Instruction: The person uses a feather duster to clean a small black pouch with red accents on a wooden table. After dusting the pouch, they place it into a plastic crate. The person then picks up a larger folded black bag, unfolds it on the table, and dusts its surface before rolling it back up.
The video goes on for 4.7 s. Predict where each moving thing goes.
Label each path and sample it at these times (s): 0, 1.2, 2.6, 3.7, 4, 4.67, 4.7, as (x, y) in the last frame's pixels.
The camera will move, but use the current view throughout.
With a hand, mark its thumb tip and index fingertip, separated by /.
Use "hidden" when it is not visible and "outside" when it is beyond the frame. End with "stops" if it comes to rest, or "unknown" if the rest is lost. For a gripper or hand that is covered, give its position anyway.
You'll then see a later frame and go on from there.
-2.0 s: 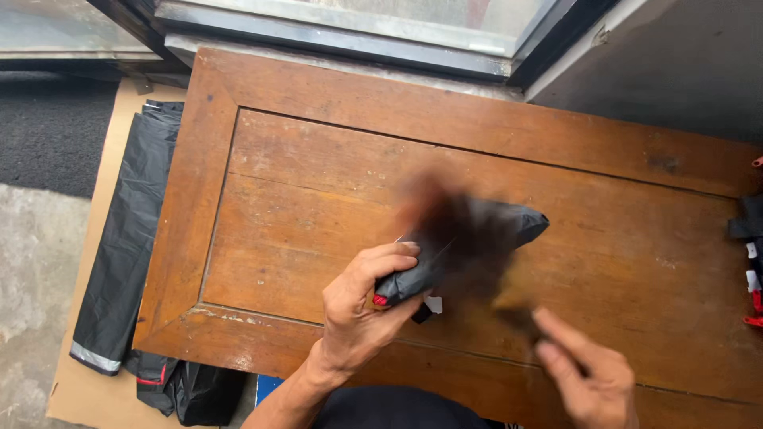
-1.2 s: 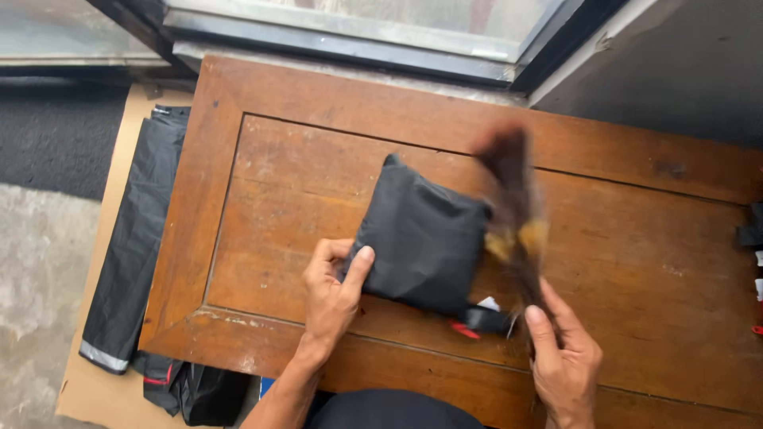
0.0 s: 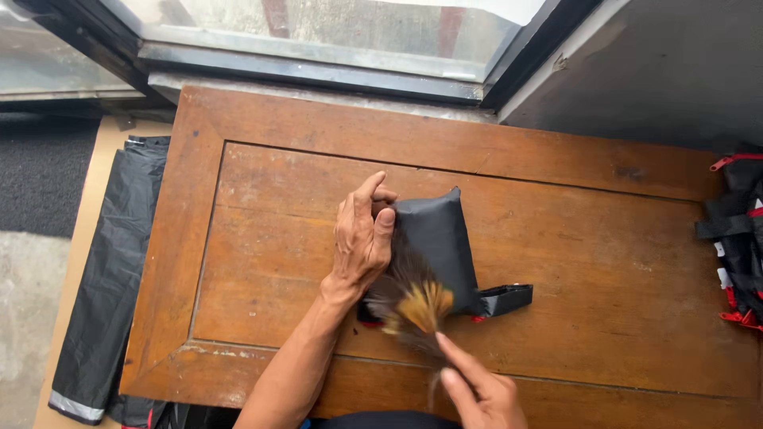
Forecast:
black pouch with red zipper and VISION label: (432, 253) (413, 263) (415, 266) (406, 272) stops
brown and yellow feather duster: (415, 300) (469, 271) (481, 261) (440, 253) (461, 262) (471, 271) (454, 279)
left hand: (387, 213)/(381, 176) (351, 202)/(375, 169) (395, 206)/(389, 211) (353, 180)/(407, 198) (350, 177)/(415, 214) stops
right hand: (449, 375)/(444, 335) (476, 355)/(485, 322) (493, 338)/(497, 307) (447, 336)/(457, 299) (461, 347)/(473, 312) (472, 358)/(479, 325) (470, 360)/(476, 328)

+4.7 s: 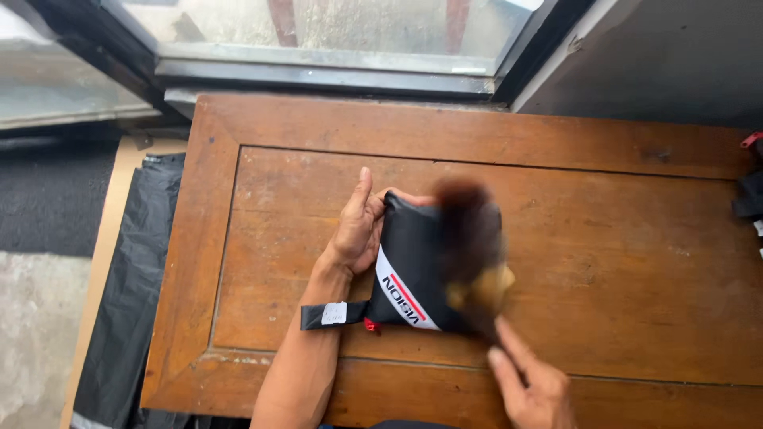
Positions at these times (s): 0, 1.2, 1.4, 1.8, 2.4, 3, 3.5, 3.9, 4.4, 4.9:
black pouch with red zipper and VISION label: (429, 266) (437, 268) (431, 272) (433, 265) (427, 268) (438, 254) (447, 254) (446, 255) (443, 251) (448, 260)
brown and yellow feather duster: (475, 274) (433, 307) (452, 297) (410, 307) (462, 289) (512, 253) (414, 296) (426, 286) (521, 258) (557, 262)
left hand: (369, 169)/(428, 202) (385, 184)/(420, 204) (366, 173)/(422, 203) (356, 168)/(416, 199) (365, 172)/(420, 198) (408, 201)/(401, 173) (389, 191)/(402, 177) (390, 194)/(406, 179) (384, 185)/(408, 177) (424, 224)/(414, 183)
right hand: (497, 359)/(501, 324) (487, 375)/(489, 346) (470, 382)/(462, 363) (457, 373)/(455, 349) (470, 368)/(466, 346) (509, 353)/(515, 317) (464, 369)/(456, 326) (474, 361)/(469, 320) (531, 343)/(534, 311) (550, 351)/(562, 315)

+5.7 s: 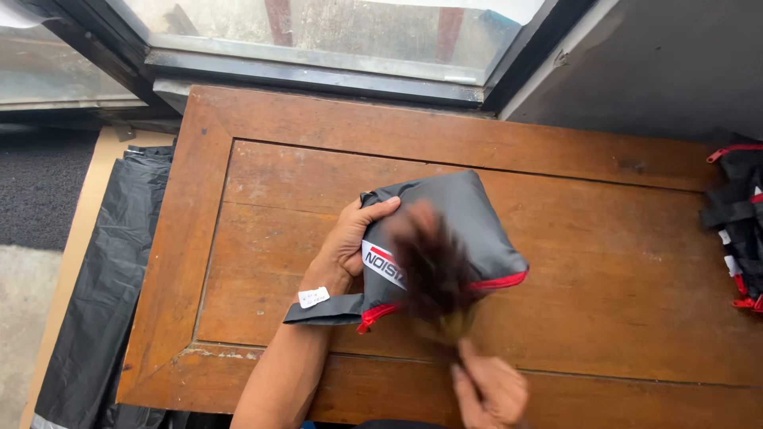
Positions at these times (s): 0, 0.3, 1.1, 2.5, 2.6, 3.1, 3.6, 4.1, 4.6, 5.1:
black pouch with red zipper and VISION label: (446, 241) (425, 246) (471, 251) (425, 248) (428, 245) (413, 252) (431, 246) (438, 237) (401, 259) (417, 266)
brown and yellow feather duster: (439, 292) (505, 282) (388, 321) (406, 298) (414, 287) (443, 261) (448, 260) (515, 238) (443, 267) (567, 235)
left hand: (397, 203)/(392, 198) (399, 206)/(395, 201) (387, 237)/(412, 177) (332, 170)/(372, 159) (332, 171)/(374, 162) (352, 175)/(390, 173) (382, 191)/(396, 181) (414, 212)/(398, 192) (361, 259)/(335, 256) (411, 262)/(356, 250)
right hand: (455, 365)/(463, 345) (475, 366)/(480, 347) (480, 387)/(466, 344) (451, 371)/(446, 331) (462, 360)/(459, 320) (467, 351)/(467, 310) (488, 338)/(490, 304) (520, 319)/(532, 285) (483, 350)/(491, 313) (538, 325)/(578, 296)

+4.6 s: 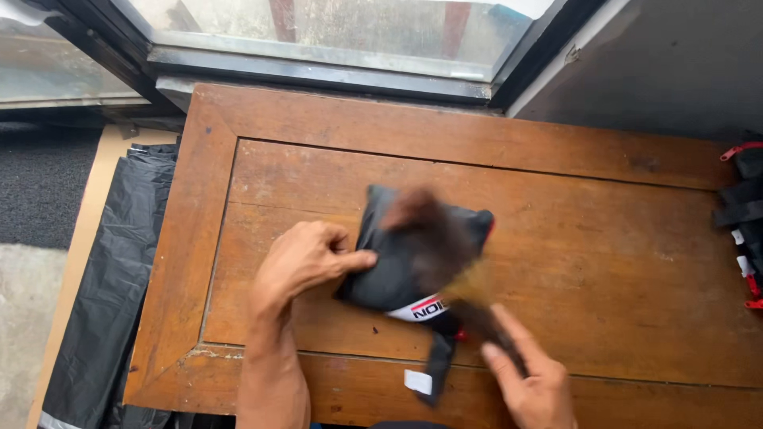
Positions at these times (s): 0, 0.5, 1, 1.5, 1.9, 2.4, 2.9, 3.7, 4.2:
black pouch with red zipper and VISION label: (411, 260) (428, 267) (425, 266) (436, 265) (439, 265) (449, 264) (455, 266) (451, 260) (448, 259)
brown and yellow feather duster: (453, 268) (582, 236) (480, 248) (472, 247) (454, 248) (444, 286) (523, 263) (422, 304) (495, 263)
left hand: (371, 260)/(345, 257) (422, 264)/(366, 251) (402, 202)/(396, 182) (355, 192)/(374, 187) (346, 194)/(363, 180) (358, 191)/(377, 178) (442, 224)/(402, 184) (355, 181)/(390, 185) (429, 237)/(419, 211)
right hand: (493, 352)/(502, 314) (551, 328)/(593, 299) (498, 337)/(508, 297) (490, 341)/(490, 299) (487, 333)/(484, 291) (493, 360)/(490, 321) (539, 344)/(542, 311) (474, 385)/(473, 348) (499, 351)/(506, 320)

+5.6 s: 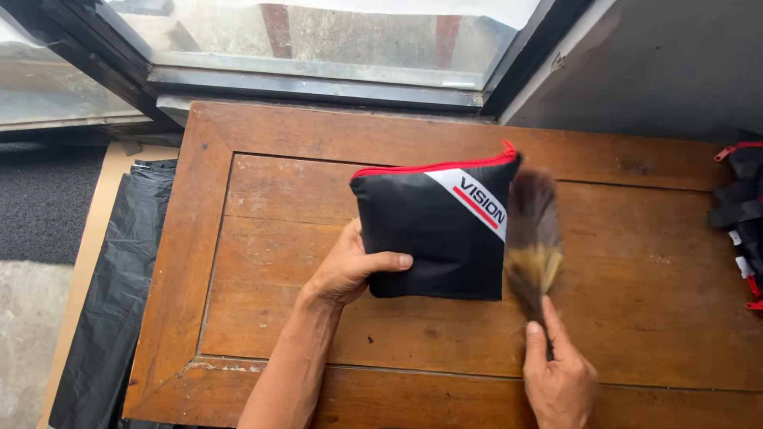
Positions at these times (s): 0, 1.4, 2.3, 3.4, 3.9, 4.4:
black pouch with red zipper and VISION label: (435, 229) (396, 247) (394, 191) (396, 188) (397, 192) (401, 228)
brown and yellow feather duster: (533, 250) (522, 258) (522, 258) (522, 258) (522, 258) (509, 253)
left hand: (411, 260)/(409, 224) (396, 217)/(378, 179) (376, 191)/(358, 169) (348, 176)/(353, 171) (372, 192)/(357, 176) (378, 234)/(357, 192)
right hand: (535, 327)/(550, 299) (418, 211)/(429, 193) (410, 212)/(425, 185) (416, 196)/(432, 176) (417, 200)/(436, 177) (492, 330)/(526, 290)

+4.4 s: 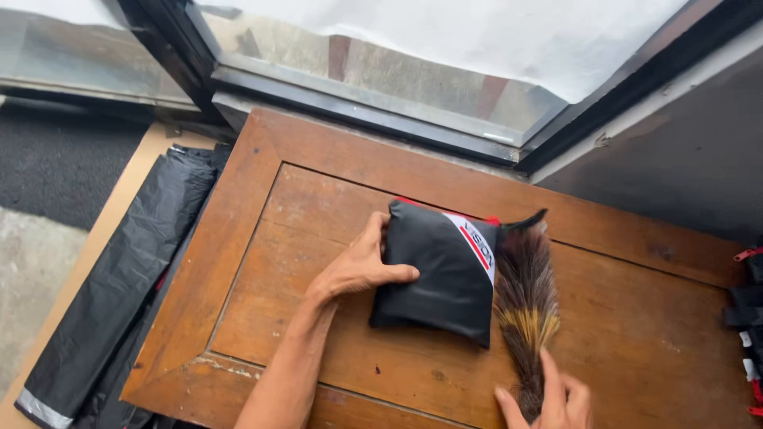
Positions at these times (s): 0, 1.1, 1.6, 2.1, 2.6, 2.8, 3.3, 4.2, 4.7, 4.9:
black pouch with red zipper and VISION label: (438, 272) (444, 306) (436, 298) (409, 318) (436, 334) (414, 340) (410, 336) (410, 335) (518, 422) outside
brown and yellow feather duster: (528, 312) (396, 333) (488, 315) (457, 312) (400, 332) (467, 319) (456, 287) (499, 334) (549, 339) (549, 339)
left hand: (416, 274)/(399, 227) (374, 217)/(422, 242) (421, 256)/(424, 232) (402, 256)/(422, 240) (385, 212)/(441, 224) (388, 216)/(437, 226) (374, 211)/(425, 212) (351, 210)/(388, 215) (483, 421)/(512, 339) outside/(525, 369)
right hand: (502, 387)/(543, 354) (436, 424)/(435, 377) (497, 407)/(515, 375) (462, 402)/(477, 373) (448, 422)/(446, 379) (471, 415)/(479, 375) (465, 390)/(473, 352) (467, 423)/(503, 390) outside outside

